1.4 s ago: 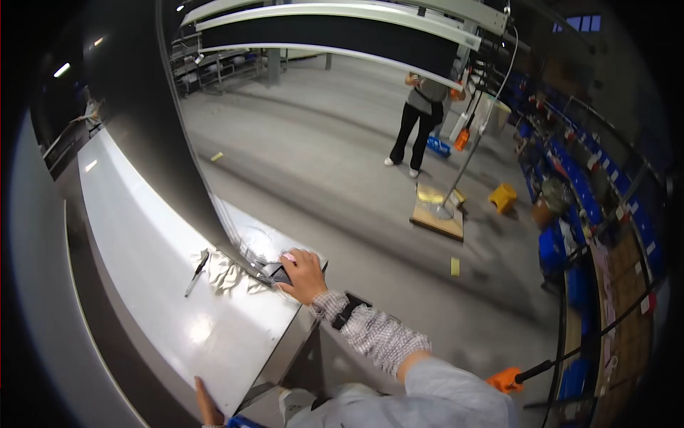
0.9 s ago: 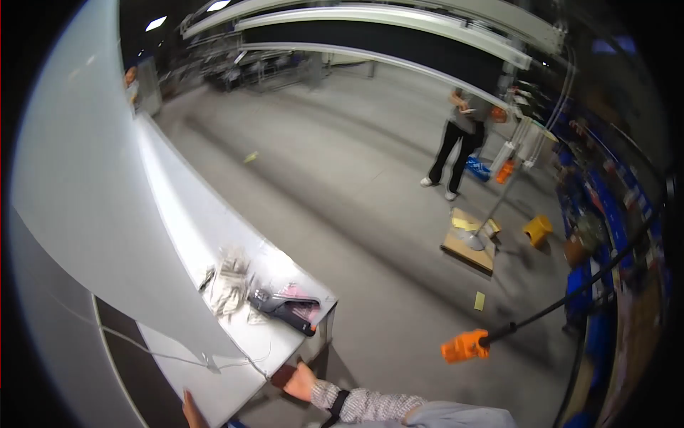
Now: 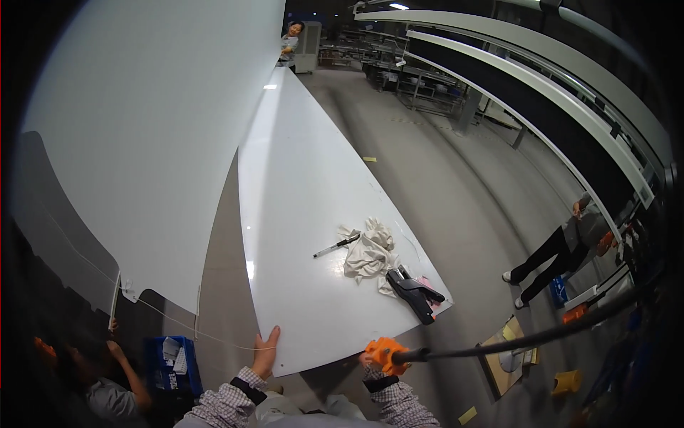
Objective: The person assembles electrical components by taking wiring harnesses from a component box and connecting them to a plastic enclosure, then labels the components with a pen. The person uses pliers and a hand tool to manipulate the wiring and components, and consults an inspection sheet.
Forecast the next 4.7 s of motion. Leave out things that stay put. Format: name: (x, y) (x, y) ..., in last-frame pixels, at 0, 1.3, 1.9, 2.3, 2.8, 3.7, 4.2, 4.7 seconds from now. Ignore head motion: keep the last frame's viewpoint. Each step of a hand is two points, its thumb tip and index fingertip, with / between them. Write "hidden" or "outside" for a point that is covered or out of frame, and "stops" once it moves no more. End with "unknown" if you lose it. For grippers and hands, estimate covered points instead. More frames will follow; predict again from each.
long white work table: (305, 166) (379, 175) (355, 169) (344, 158) (353, 161) (331, 168) (331, 168) (307, 165)
orange pendant control with black cable: (386, 356) (457, 417) (313, 331) (223, 363) (181, 412) hidden hidden hidden
left hand: (276, 329)/(274, 330) (457, 421)/(499, 388) (324, 317)/(321, 317) (215, 348)/(204, 344) (175, 415)/(166, 417) (294, 222)/(296, 232) (271, 151)/(273, 160) (255, 128)/(263, 133)
right hand: (350, 339)/(351, 331) (482, 326)/(469, 332) (491, 322)/(482, 330) (496, 328)/(489, 331) (446, 327)/(453, 319) (419, 284)/(423, 287) (447, 290)/(446, 302) (392, 241)/(387, 260)

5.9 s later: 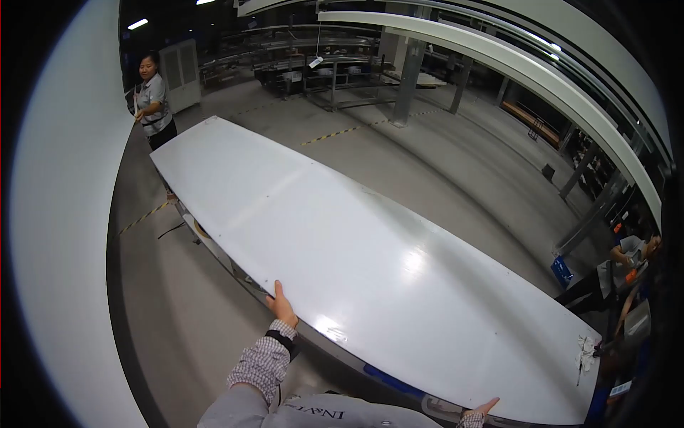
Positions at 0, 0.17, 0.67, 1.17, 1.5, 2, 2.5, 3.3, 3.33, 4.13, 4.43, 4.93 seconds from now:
long white work table: (363, 251) (364, 235) (411, 225) (455, 262) (455, 256) (447, 251) (438, 225) (436, 198) stops
left hand: (277, 282)/(270, 287) (294, 253)/(285, 264) (347, 192)/(337, 203) (370, 176)/(368, 185) (372, 169)/(369, 177) (384, 167)/(382, 173) (362, 256)/(371, 273) (269, 175)/(271, 180) (264, 169)/(266, 174) (242, 10)/(240, 3) (241, 3)/outside outside
right hand: (500, 396)/(489, 392) (499, 384)/(488, 383) (492, 350)/(481, 352) (493, 321)/(479, 328) (497, 300)/(488, 310) (494, 304)/(484, 310) (490, 311)/(482, 310) (446, 248)/(442, 255) (440, 241)/(435, 247) (360, 127)/(358, 131) (333, 135)/(331, 138) (326, 126)/(324, 130)

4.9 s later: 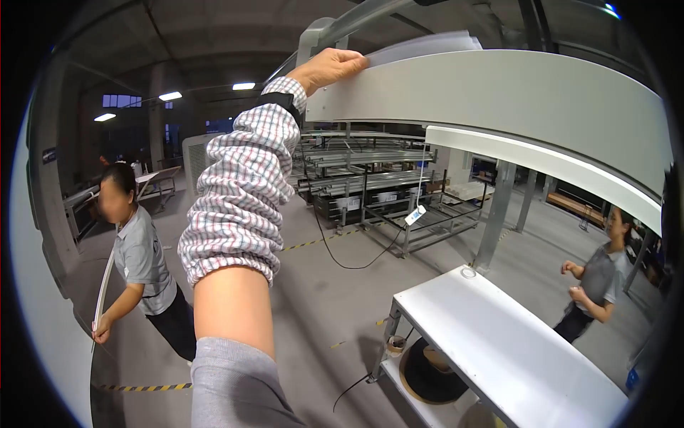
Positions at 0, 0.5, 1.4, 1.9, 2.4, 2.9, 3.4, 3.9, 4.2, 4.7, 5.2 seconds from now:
folded paper inspection sheet: (419, 46) (385, 244) hidden hidden hidden hidden hidden hidden hidden hidden hidden
left hand: (367, 61)/(367, 66) (341, 270)/(341, 278) unknown
right hand: (486, 381)/(479, 382) outside unknown

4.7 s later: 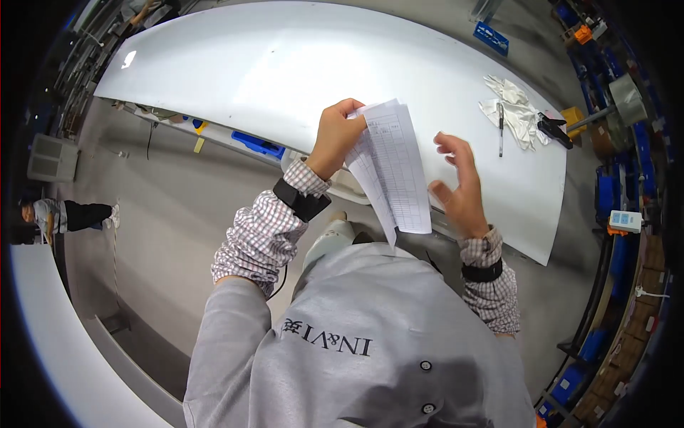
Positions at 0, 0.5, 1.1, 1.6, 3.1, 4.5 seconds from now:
folded paper inspection sheet: (393, 166) (389, 139) (368, 128) (383, 122) stops
clear pen with black grip: (500, 128) (500, 128) (495, 120) (413, 155) (407, 144) (397, 163)
left hand: (372, 117)/(371, 120) (352, 98)/(355, 83) (355, 159)/(381, 151) (406, 202)/(417, 177) (349, 174)/(349, 160) (342, 175)/(351, 155)
right hand: (420, 175)/(439, 137) (454, 137)/(453, 140) (493, 142)/(505, 145) (439, 202)/(431, 189) (423, 150)/(418, 147) (411, 182)/(420, 162)

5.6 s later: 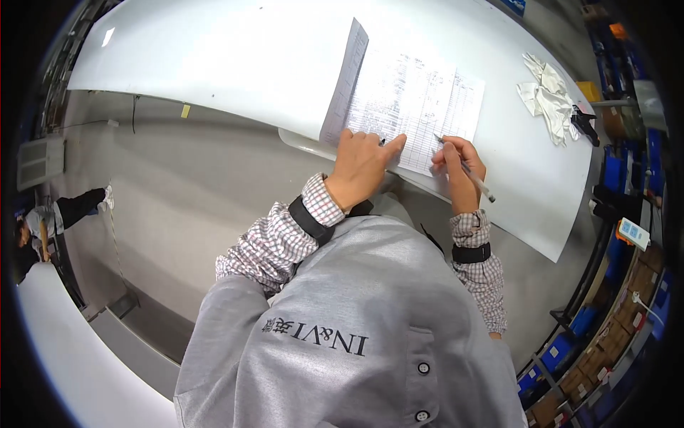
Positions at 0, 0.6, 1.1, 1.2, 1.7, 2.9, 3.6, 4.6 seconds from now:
clear pen with black grip: (466, 169) (452, 151) (465, 148) (468, 143) (469, 146) (460, 151) stops
pen cap: (382, 141) (387, 141) (384, 138) (384, 135) (403, 139) stops
left hand: (378, 154)/(406, 138) (386, 151)/(410, 139) (381, 147)/(406, 134) (383, 146)/(407, 133) (401, 150)/(425, 140) stops
right hand: (443, 146)/(442, 142) (427, 130)/(426, 139) (444, 122)/(440, 134) (449, 118)/(443, 130) (450, 118)/(447, 129) (442, 125)/(440, 134) stops

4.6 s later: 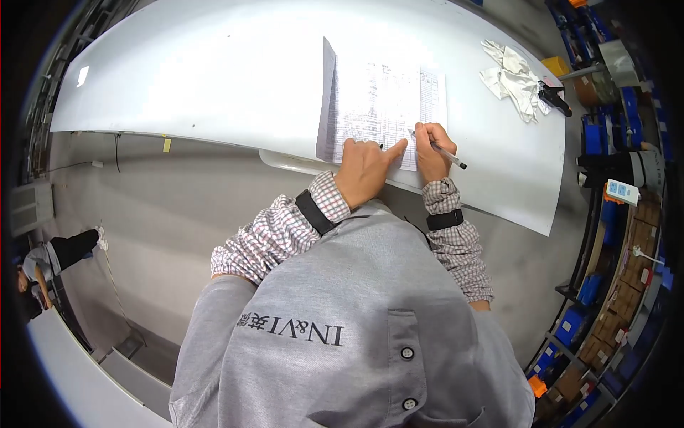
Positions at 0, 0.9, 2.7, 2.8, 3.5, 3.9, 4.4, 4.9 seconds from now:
folded paper inspection sheet: (383, 112) (383, 112) (383, 112) (383, 112) (383, 112) (383, 112) (383, 112) outside
clear pen with black grip: (438, 149) (483, 167) (438, 145) (436, 144) (440, 158) (486, 180) (429, 192) (473, 45)
pen cap: (381, 147) (384, 157) (403, 181) (402, 183) (400, 183) (398, 183) (377, 193) (405, 37)
left hand: (382, 157)/(407, 141) (375, 166)/(390, 149) (398, 182)/(399, 172) (398, 184)/(399, 173) (390, 189)/(389, 180) (387, 189)/(394, 182) (375, 196)/(381, 193) (351, 1)/outside
right hand: (419, 126)/(419, 134) (457, 137)/(455, 147) (441, 126)/(428, 141) (431, 121)/(419, 137) (427, 134)/(426, 142) (474, 147)/(466, 166) (402, 168)/(404, 186) (453, 17)/(445, 41)

